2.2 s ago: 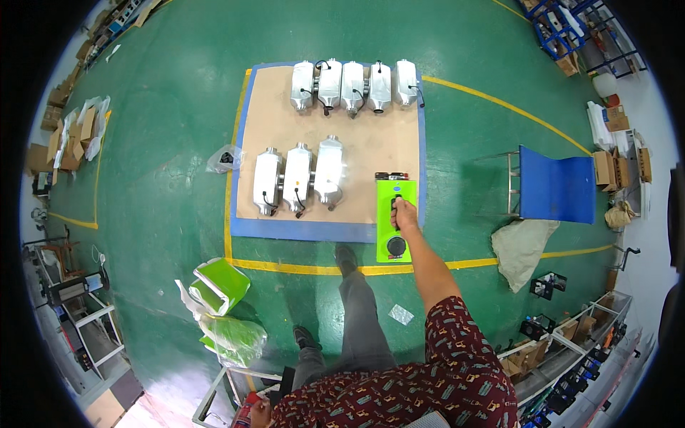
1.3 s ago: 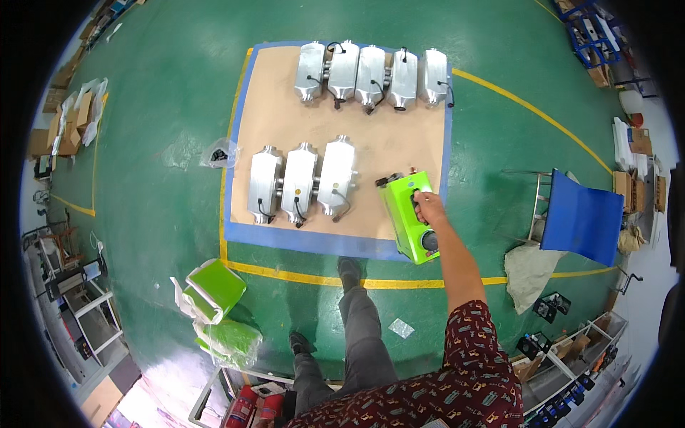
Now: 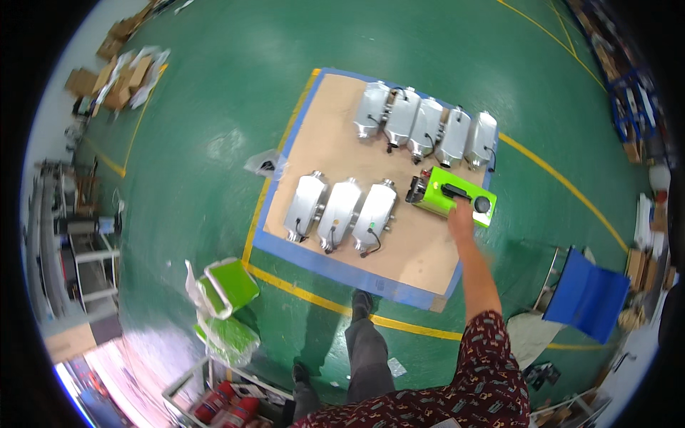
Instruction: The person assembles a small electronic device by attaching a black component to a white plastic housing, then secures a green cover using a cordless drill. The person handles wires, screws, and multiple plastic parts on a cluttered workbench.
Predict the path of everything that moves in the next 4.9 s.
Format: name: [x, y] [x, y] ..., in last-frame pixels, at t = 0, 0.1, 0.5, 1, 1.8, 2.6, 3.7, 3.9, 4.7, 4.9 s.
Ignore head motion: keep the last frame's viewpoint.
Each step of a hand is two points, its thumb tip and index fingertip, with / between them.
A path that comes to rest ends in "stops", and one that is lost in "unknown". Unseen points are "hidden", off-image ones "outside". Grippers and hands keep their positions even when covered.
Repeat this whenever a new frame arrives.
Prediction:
left hand: [266, 418]/[270, 420] [277, 426]/[276, 427] [299, 427]/[304, 425] outside outside outside outside outside outside outside
right hand: [449, 212]/[450, 203] [433, 247]/[432, 248] [376, 328]/[373, 329] [268, 325]/[268, 323] outside outside outside outside outside outside

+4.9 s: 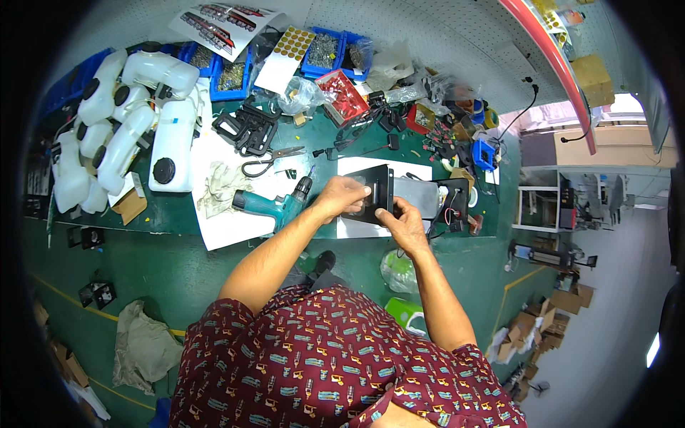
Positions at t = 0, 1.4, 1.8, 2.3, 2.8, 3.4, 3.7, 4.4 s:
white plastic tank with black cap, pump and hose: [172, 147] [172, 147] [172, 147] [178, 143] [146, 148] [123, 98] [143, 84] [202, 17]
left hand: [368, 189]/[363, 193] [382, 200]/[371, 205] [360, 195]/[350, 192] [173, 166]/[155, 150] [126, 144]/[117, 142] [91, 87]/[89, 79] [88, 59]/[94, 52] unknown
right hand: [379, 212]/[379, 203] [376, 207]/[394, 202] [367, 202]/[381, 194] [379, 246]/[379, 242] [378, 235]/[377, 233] [402, 230]/[401, 229] [391, 207]/[396, 198] [305, 71]/[309, 63]

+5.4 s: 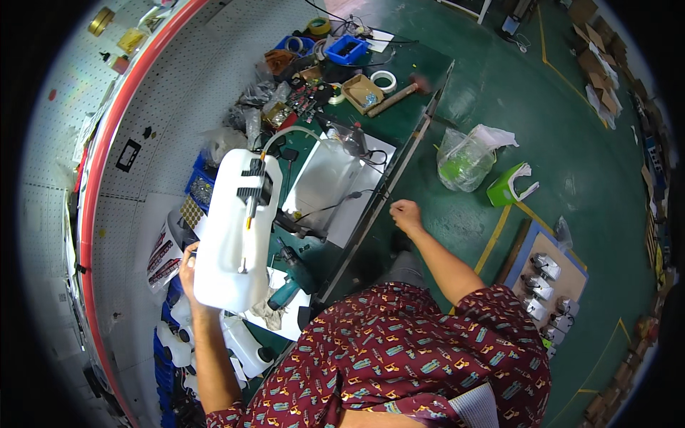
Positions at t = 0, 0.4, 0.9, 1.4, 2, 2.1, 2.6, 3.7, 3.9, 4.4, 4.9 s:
white plastic tank with black cap, pump and hose: [238, 230] [300, 209] [304, 215] [298, 220] [310, 201] [310, 199] [302, 201] stops
left hand: [190, 260]/[202, 248] [273, 260]/[270, 244] [293, 255]/[288, 248] [296, 258]/[293, 253] [314, 240]/[306, 242] [315, 236]/[304, 240] [318, 232]/[311, 239] [309, 202]/[267, 206] [310, 184]/[264, 186] [314, 182]/[275, 179] [314, 182]/[276, 179]
right hand: [389, 210]/[389, 208] [363, 216]/[367, 203] [374, 200]/[372, 197] [363, 210]/[363, 204] [400, 179]/[378, 179] [331, 143]/[317, 150] [291, 143]/[290, 134] [274, 168]/[267, 160] [273, 167]/[271, 162] [275, 169]/[278, 166] [276, 171]/[281, 167]

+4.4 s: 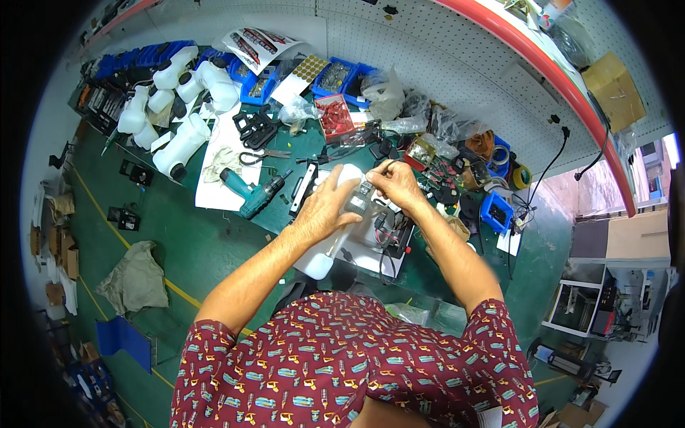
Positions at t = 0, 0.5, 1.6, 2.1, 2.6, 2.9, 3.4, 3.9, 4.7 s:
white plastic tank with black cap, pump and hose: [331, 220] [331, 221] [330, 222] [330, 219] [332, 222] [303, 201] [286, 138] [336, 174] [359, 195]
left hand: [357, 222]/[357, 180] [358, 222]/[356, 181] [360, 222]/[361, 183] [303, 217]/[293, 210] [296, 234]/[292, 233] [263, 200]/[250, 189] [260, 98]/[261, 78] [331, 167]/[346, 136] [336, 190]/[357, 159]
right hand: [368, 177]/[371, 178] [366, 177]/[371, 180] [365, 179]/[370, 182] [365, 177]/[370, 177] [380, 187]/[379, 176] [383, 204]/[382, 189] [353, 197]/[374, 187] [350, 247]/[345, 239] [375, 254]/[373, 249]

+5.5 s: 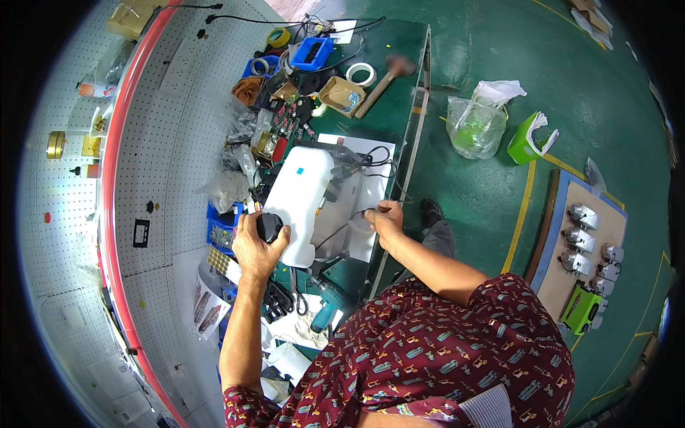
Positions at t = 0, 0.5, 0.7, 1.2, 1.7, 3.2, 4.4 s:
left hand: [284, 230]/[260, 216] [282, 229]/[260, 216] [280, 227]/[258, 215] [287, 233]/[263, 221] [301, 242]/[273, 221] [327, 221]/[314, 165] [322, 225]/[312, 175]
right hand: [366, 211]/[378, 204] [353, 202]/[353, 202] [360, 191]/[349, 197] [325, 242]/[324, 246] [323, 253]/[327, 251] [390, 155]/[389, 147] [356, 199]/[354, 206]

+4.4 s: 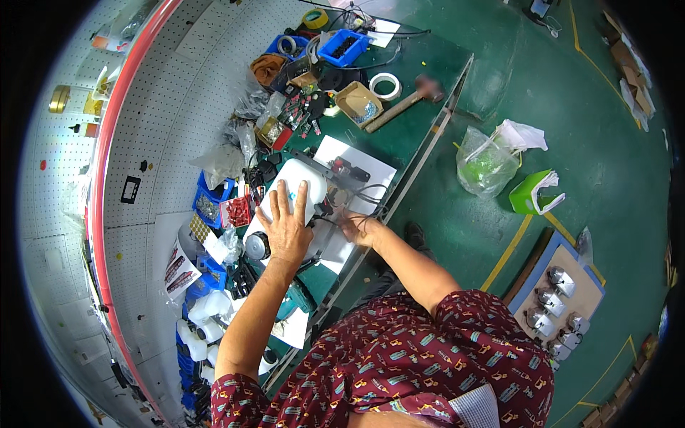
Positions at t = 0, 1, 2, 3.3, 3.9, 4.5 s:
left hand: [302, 230]/[304, 182] [300, 220]/[300, 170] [299, 226]/[298, 175] [302, 221]/[305, 175] [301, 216]/[308, 174] [300, 214]/[308, 173]
right hand: [343, 209]/[340, 214] [359, 207]/[363, 204] [351, 204]/[353, 199] [355, 190]/[354, 180] [356, 183]/[359, 181] [350, 173]/[357, 168]

